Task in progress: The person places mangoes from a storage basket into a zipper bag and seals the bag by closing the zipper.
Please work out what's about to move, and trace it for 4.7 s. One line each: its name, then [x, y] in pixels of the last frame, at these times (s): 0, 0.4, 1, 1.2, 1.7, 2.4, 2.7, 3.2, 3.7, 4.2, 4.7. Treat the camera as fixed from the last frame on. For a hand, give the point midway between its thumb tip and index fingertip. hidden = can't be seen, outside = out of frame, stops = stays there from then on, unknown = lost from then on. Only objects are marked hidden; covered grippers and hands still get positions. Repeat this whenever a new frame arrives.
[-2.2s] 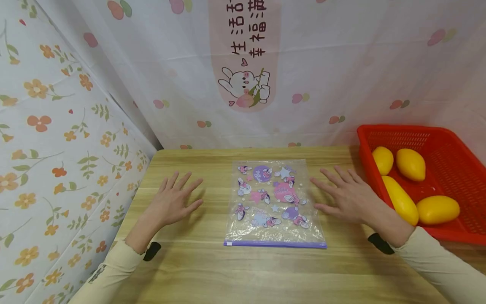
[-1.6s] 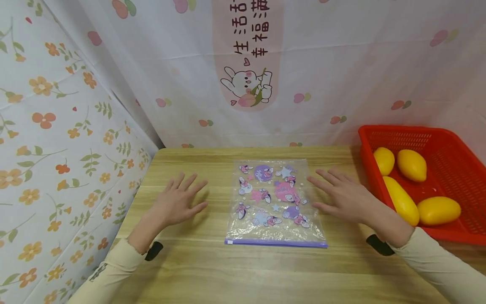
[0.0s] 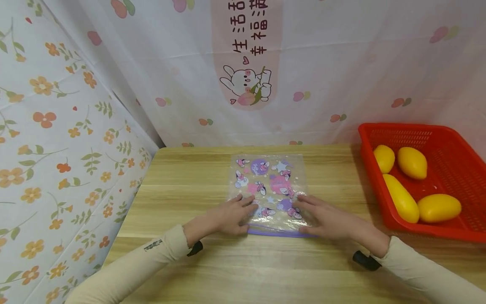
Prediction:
clear cartoon-printed zipper bag with purple zipper: [270, 193] [270, 191] [268, 185] [266, 182] [265, 179] stops
left hand: [256, 218] [254, 213] [254, 207] [254, 204] [254, 199] [254, 194] [253, 192] [253, 190] [252, 189] stops
right hand: [299, 218] [300, 220] [297, 210] [296, 207] [295, 202] [303, 191] [307, 192] [304, 202] [295, 211] [292, 206] [292, 208]

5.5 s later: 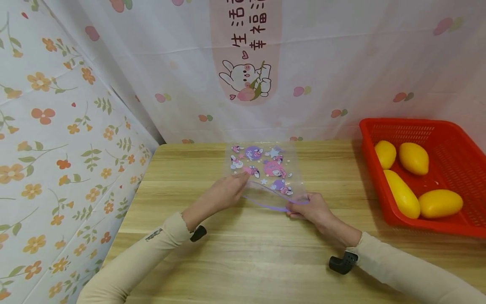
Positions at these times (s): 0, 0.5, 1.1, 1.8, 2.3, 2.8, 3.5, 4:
left hand: [250, 180] [251, 164] [251, 157] [247, 179] [243, 188] [242, 193] [243, 196] [245, 198]
right hand: [292, 205] [290, 208] [289, 209] [290, 208] [291, 209] [295, 210] [303, 210] [307, 206]

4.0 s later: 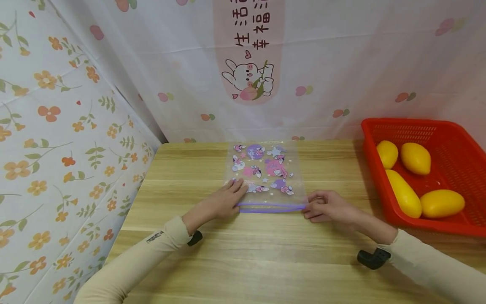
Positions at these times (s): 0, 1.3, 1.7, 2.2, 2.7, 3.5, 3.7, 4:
right hand: [308, 205] [316, 199] [321, 197] [332, 187] [339, 183] [351, 179] [355, 178] [363, 176]

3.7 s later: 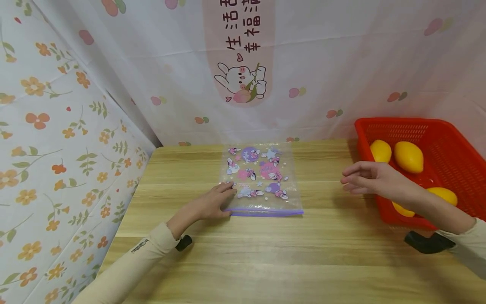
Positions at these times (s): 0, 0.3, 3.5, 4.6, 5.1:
right hand: [350, 179] [357, 176] [429, 191] [433, 210] [433, 209]

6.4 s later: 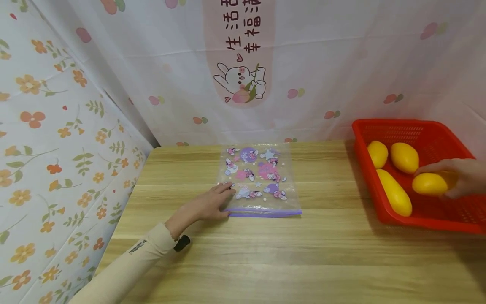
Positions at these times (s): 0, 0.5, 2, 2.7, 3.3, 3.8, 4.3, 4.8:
yellow mango: [434, 183] [424, 178] [395, 169] [371, 165] [352, 170] [333, 182] [313, 194] [307, 201]
right hand: [432, 189] [423, 183] [392, 173] [367, 170] [349, 174] [332, 185] [316, 196] [309, 203]

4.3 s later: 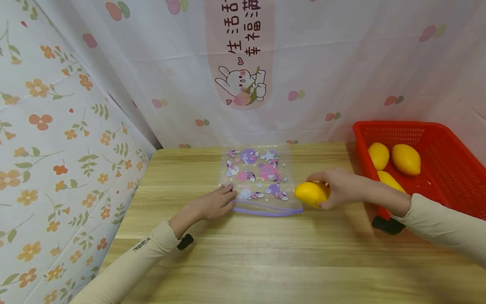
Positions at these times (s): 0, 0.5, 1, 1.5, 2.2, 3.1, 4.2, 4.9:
yellow mango: [313, 194] [307, 202] [302, 212] [297, 223] [285, 229] [271, 231] [261, 223] [262, 226]
right hand: [316, 196] [309, 203] [302, 213] [296, 222] [284, 226] [271, 228] [262, 222] [262, 224]

